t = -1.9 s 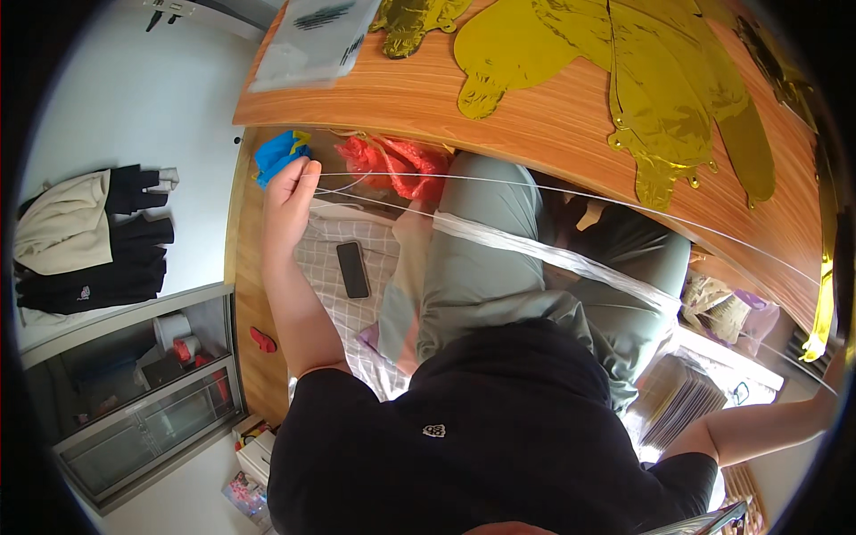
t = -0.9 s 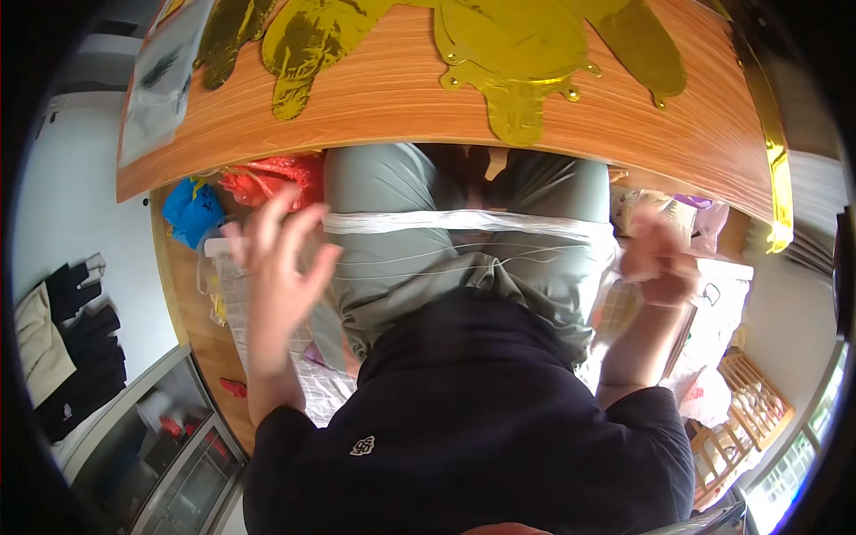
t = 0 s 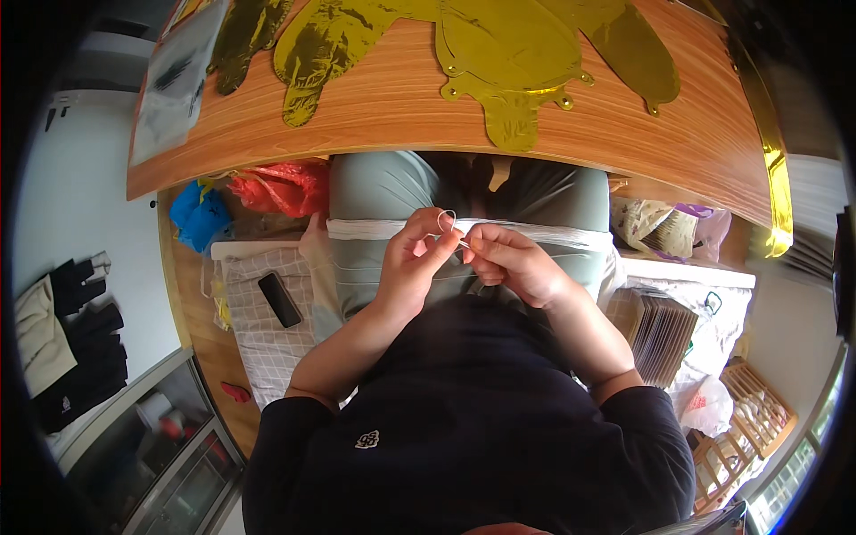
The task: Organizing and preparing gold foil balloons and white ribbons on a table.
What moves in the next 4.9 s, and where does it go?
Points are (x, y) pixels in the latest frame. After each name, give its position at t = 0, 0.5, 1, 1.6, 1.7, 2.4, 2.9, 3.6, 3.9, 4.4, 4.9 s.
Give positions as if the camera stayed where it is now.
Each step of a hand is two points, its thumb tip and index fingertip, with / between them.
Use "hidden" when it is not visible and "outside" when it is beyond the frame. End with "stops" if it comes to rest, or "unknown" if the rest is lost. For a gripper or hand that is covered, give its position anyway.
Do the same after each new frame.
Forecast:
white ribbon strand: (455, 235) (468, 235) (465, 249) (460, 260) (458, 271) (444, 275) (457, 261) (451, 269) (458, 254) (472, 274) (459, 256)
left hand: (452, 235)/(456, 234) (458, 237)/(461, 244) (452, 240)/(455, 253) (423, 270)/(469, 255) (424, 278)/(469, 264) (396, 252)/(456, 274) (428, 244)/(467, 262) (416, 237)/(463, 263) (427, 242)/(462, 257) (442, 269)/(477, 273) (439, 248)/(459, 253)
right hand: (476, 241)/(464, 253) (490, 217)/(482, 236) (474, 245)/(473, 257) (468, 265)/(463, 280) (471, 264)/(465, 279) (472, 287)/(464, 299) (482, 245)/(476, 264) (466, 296)/(465, 307) (470, 293)/(464, 307) (472, 275)/(468, 284) (496, 242)/(484, 260)

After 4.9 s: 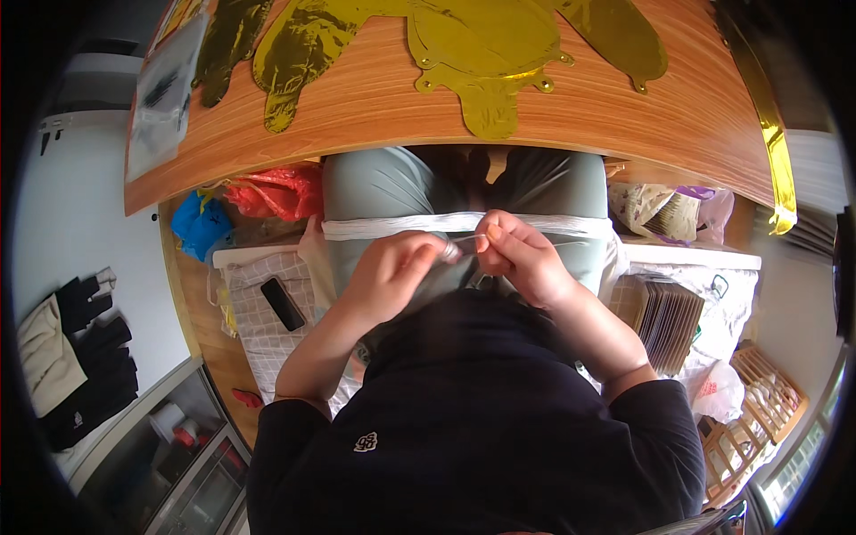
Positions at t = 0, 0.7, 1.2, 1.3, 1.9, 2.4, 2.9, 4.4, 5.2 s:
white ribbon strand: (451, 250) (453, 241) (455, 256) (456, 258) (475, 280) (446, 246) (444, 251) outside outside
left hand: (428, 243)/(452, 247) (455, 265)/(462, 243) (454, 268)/(459, 260) (455, 266)/(456, 259) (468, 292)/(461, 276) (437, 259)/(421, 239) (438, 262)/(422, 244) (386, 160)/(335, 88) (364, 174)/(329, 110)
right hand: (487, 234)/(476, 253) (458, 249)/(449, 264) (469, 243)/(463, 242) (465, 259)/(462, 249) (475, 258)/(476, 268) (465, 256)/(446, 241) (460, 253)/(446, 256) outside outside

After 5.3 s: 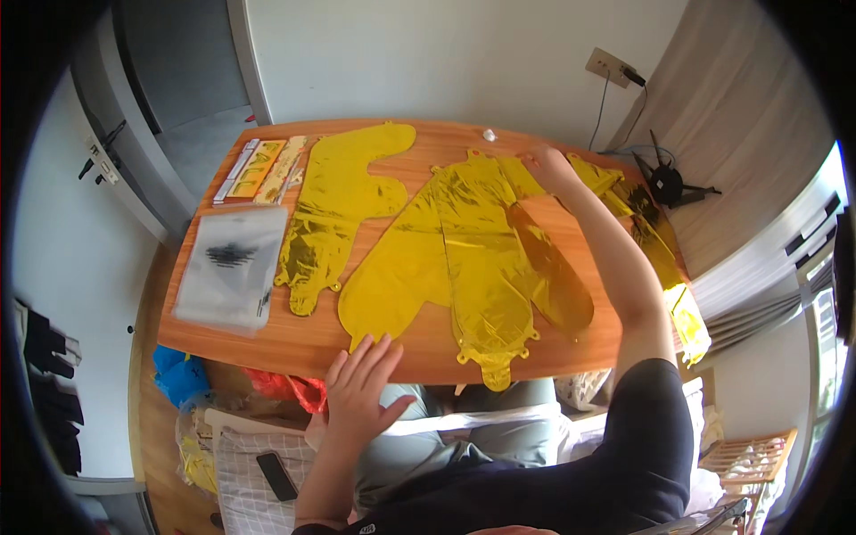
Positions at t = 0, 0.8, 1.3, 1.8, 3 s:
left hand: (415, 394)/(394, 349) (356, 387)/(349, 358) (385, 429)/(382, 418) (445, 427)/(450, 423) (440, 422)/(435, 409)
right hand: (527, 161)/(524, 157) (571, 340)/(566, 314) (552, 402)/(549, 394) (478, 414)/(478, 409) (458, 420)/(454, 415)

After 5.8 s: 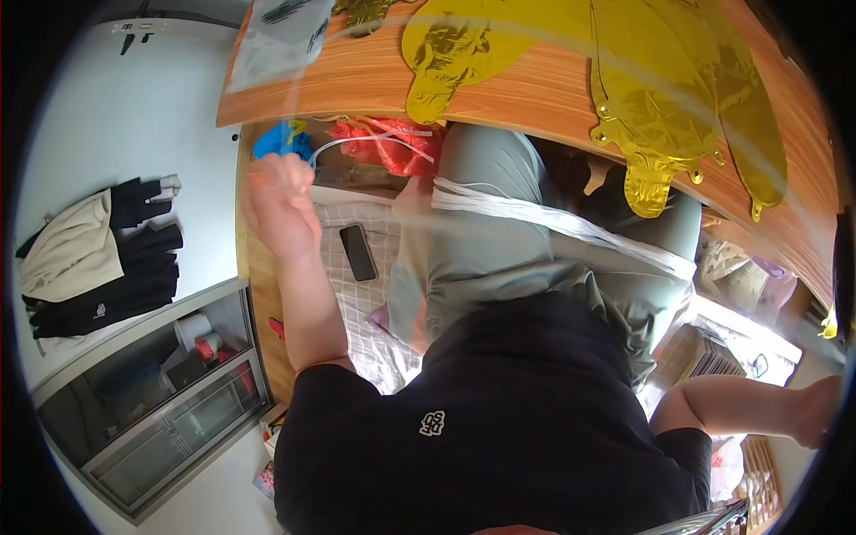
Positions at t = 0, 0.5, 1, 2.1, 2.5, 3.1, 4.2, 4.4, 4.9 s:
white ribbon strand: (535, 230) (538, 249) (555, 288) (553, 260) (533, 263) (544, 247) (530, 274) (536, 266) (520, 222)
left hand: (251, 167)/(270, 197) (242, 161)/(257, 187) (319, 220)/(311, 229) (536, 253)/(531, 267) (509, 243)/(522, 264) (548, 287)/(545, 257) (524, 280)/(518, 279) (531, 285)/(515, 266) (522, 238)/(540, 228)

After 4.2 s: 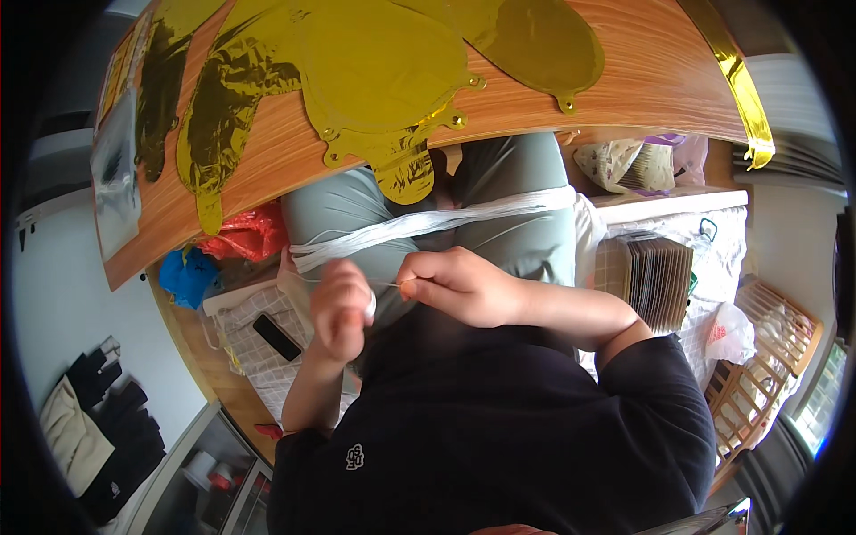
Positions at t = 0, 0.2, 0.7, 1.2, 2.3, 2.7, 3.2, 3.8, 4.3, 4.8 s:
white ribbon strand: (372, 302) (373, 293) (338, 263) (389, 257) (361, 301) (364, 323) (366, 274) (393, 289) (408, 299) (424, 309)
left hand: (358, 315)/(370, 310) (377, 312)/(365, 298) (341, 279)/(359, 258) (399, 289)/(393, 244) (344, 335)/(375, 319) (322, 322)/(358, 325) (386, 299)/(371, 277) (408, 298)/(408, 288) (430, 315)/(417, 307) (429, 317)/(420, 310)
right hand: (407, 290)/(407, 290) (413, 305)/(414, 308) (438, 335)/(443, 336) (423, 340)/(419, 343) (402, 309)/(407, 317) (398, 301)/(400, 311) (388, 286)/(391, 296) (409, 309)/(402, 278) (406, 303)/(418, 300) (415, 292)/(428, 299)

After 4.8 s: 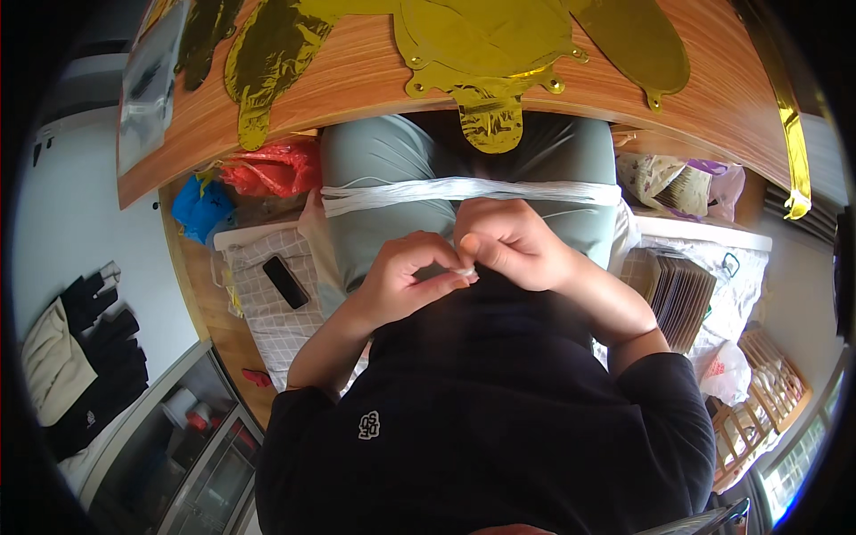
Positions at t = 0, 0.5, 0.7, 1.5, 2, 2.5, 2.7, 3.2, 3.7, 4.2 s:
white ribbon strand: (465, 272) (449, 237) (445, 238) hidden hidden hidden hidden hidden hidden hidden
bundle of white ribbons: (471, 189) (471, 189) (471, 189) (471, 189) (471, 189) (471, 189) (471, 189) (432, 192) (415, 194) (407, 200)
left hand: (466, 282)/(458, 273) (433, 236)/(437, 233) (425, 235)/(435, 230) (429, 214)/(433, 209) (377, 200)/(381, 196) (471, 215)/(481, 209) (446, 181)/(457, 174) (428, 208)/(441, 191) (366, 198)/(379, 177) (363, 196)/(376, 184)
right hand: (465, 250)/(473, 261) (460, 241)/(443, 222) (457, 237)/(445, 226) unknown

